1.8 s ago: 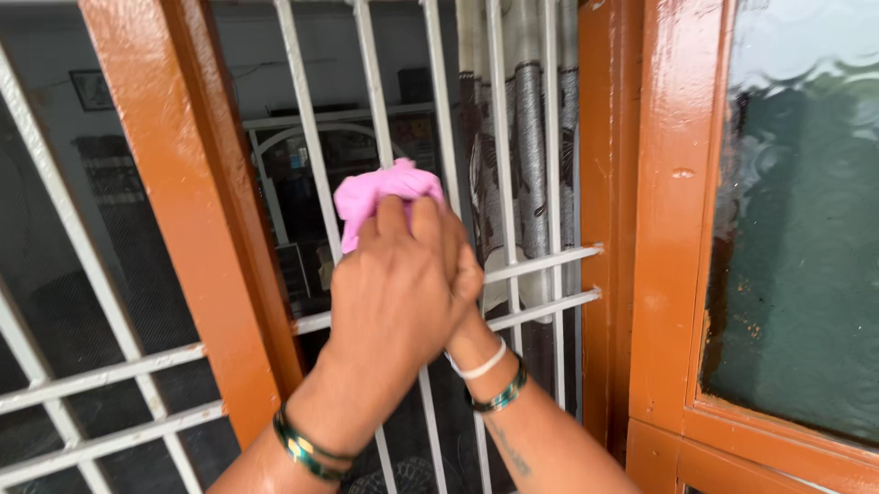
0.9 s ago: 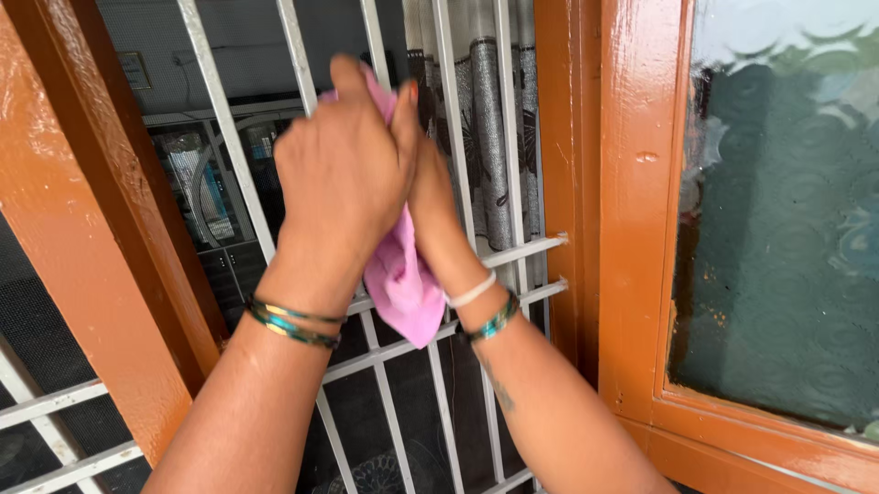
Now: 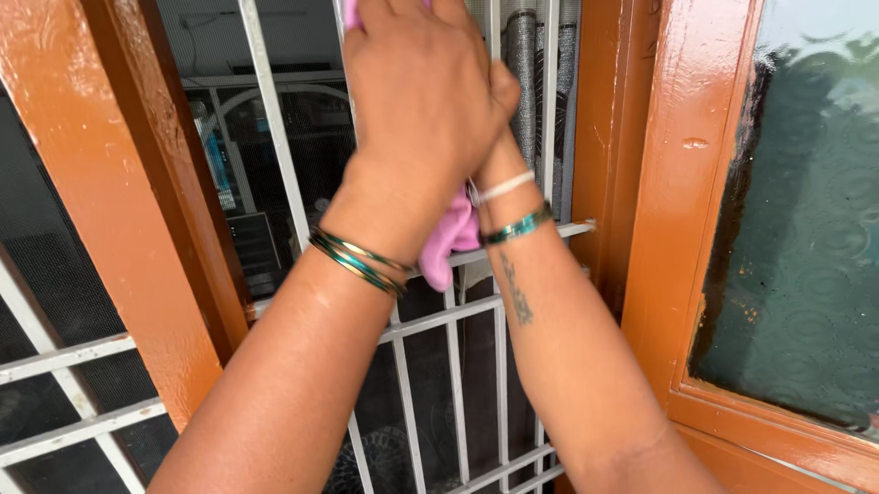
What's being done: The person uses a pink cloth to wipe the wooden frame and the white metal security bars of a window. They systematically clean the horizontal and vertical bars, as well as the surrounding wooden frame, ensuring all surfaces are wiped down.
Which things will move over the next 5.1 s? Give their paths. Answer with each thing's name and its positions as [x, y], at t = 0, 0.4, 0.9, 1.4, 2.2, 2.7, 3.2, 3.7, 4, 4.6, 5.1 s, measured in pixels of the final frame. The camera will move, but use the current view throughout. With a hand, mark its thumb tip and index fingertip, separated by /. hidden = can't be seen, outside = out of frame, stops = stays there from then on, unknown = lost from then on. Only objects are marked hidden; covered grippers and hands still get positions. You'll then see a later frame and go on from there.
pink cloth: [439, 192] [428, 232] [476, 170] [465, 149] [493, 233] [476, 210] [446, 78] [472, 210] [528, 237] [536, 121] [544, 89]
left hand: [496, 67]/[433, 13] [485, 165]/[437, 154] [591, 226]/[517, 151] outside [566, 248]/[508, 246] [561, 265]/[488, 193] [564, 91]/outside [576, 283]/[492, 226] [605, 358]/[545, 261] [615, 206]/[575, 78] [664, 137]/outside
right hand: [454, 33]/[432, 10] [460, 165]/[429, 161] [532, 175]/[511, 125] outside [551, 234]/[510, 194] [513, 151]/[509, 156] [457, 63]/[470, 34] [483, 212]/[520, 149] [527, 228]/[537, 198] [586, 53]/[550, 53] [575, 2]/[546, 4]

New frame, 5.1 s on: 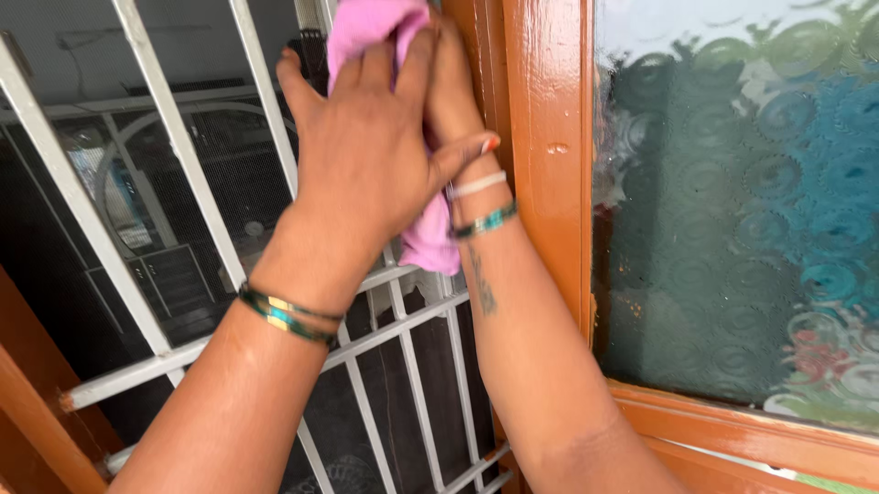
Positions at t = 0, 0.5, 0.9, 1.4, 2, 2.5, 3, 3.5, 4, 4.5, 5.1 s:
pink cloth: [401, 103] [425, 211] [439, 235] [363, 61] [264, 31] [242, 83] [307, 66] [322, 1] [380, 48] [387, 119] [431, 208]
left hand: [493, 137]/[417, 20] [452, 248]/[429, 190] [449, 295]/[448, 250] [360, 132]/[344, 76] outside outside outside [280, 37]/outside outside [388, 82]/[314, 11] [427, 226]/[404, 193]
right hand: [421, 23]/[397, 25] [458, 153]/[435, 172] [453, 235]/[461, 199] [404, 56]/outside outside outside outside outside outside [405, 74]/[402, 84] [452, 205]/[463, 180]

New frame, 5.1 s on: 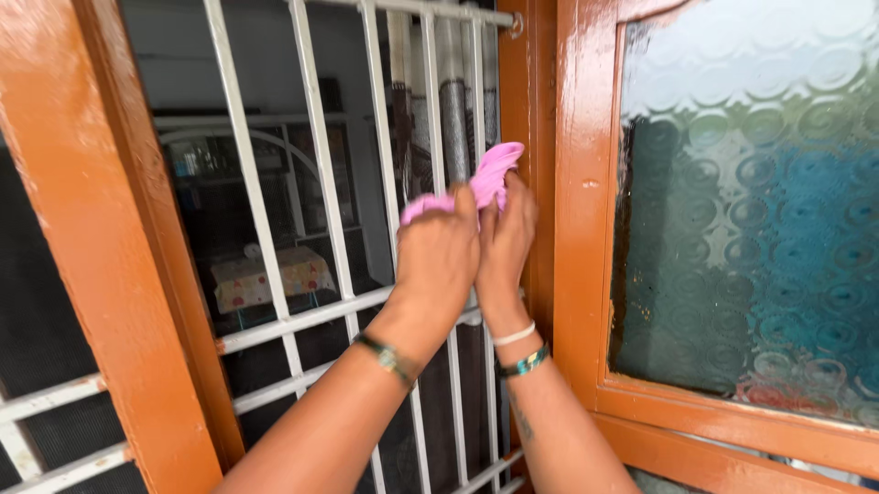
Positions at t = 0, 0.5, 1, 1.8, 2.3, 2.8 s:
pink cloth: [474, 199] [339, 95] [353, 136] [377, 221] [309, 62] [318, 129]
left hand: [470, 213]/[452, 185] [320, 33]/[282, 15] [328, 103]/[289, 49] [361, 231]/[338, 191] outside [267, 10]/outside
right hand: [493, 196]/[501, 178] [351, 24]/[366, 39] [370, 78]/[363, 81] [395, 211]/[402, 196] outside outside/[307, 4]

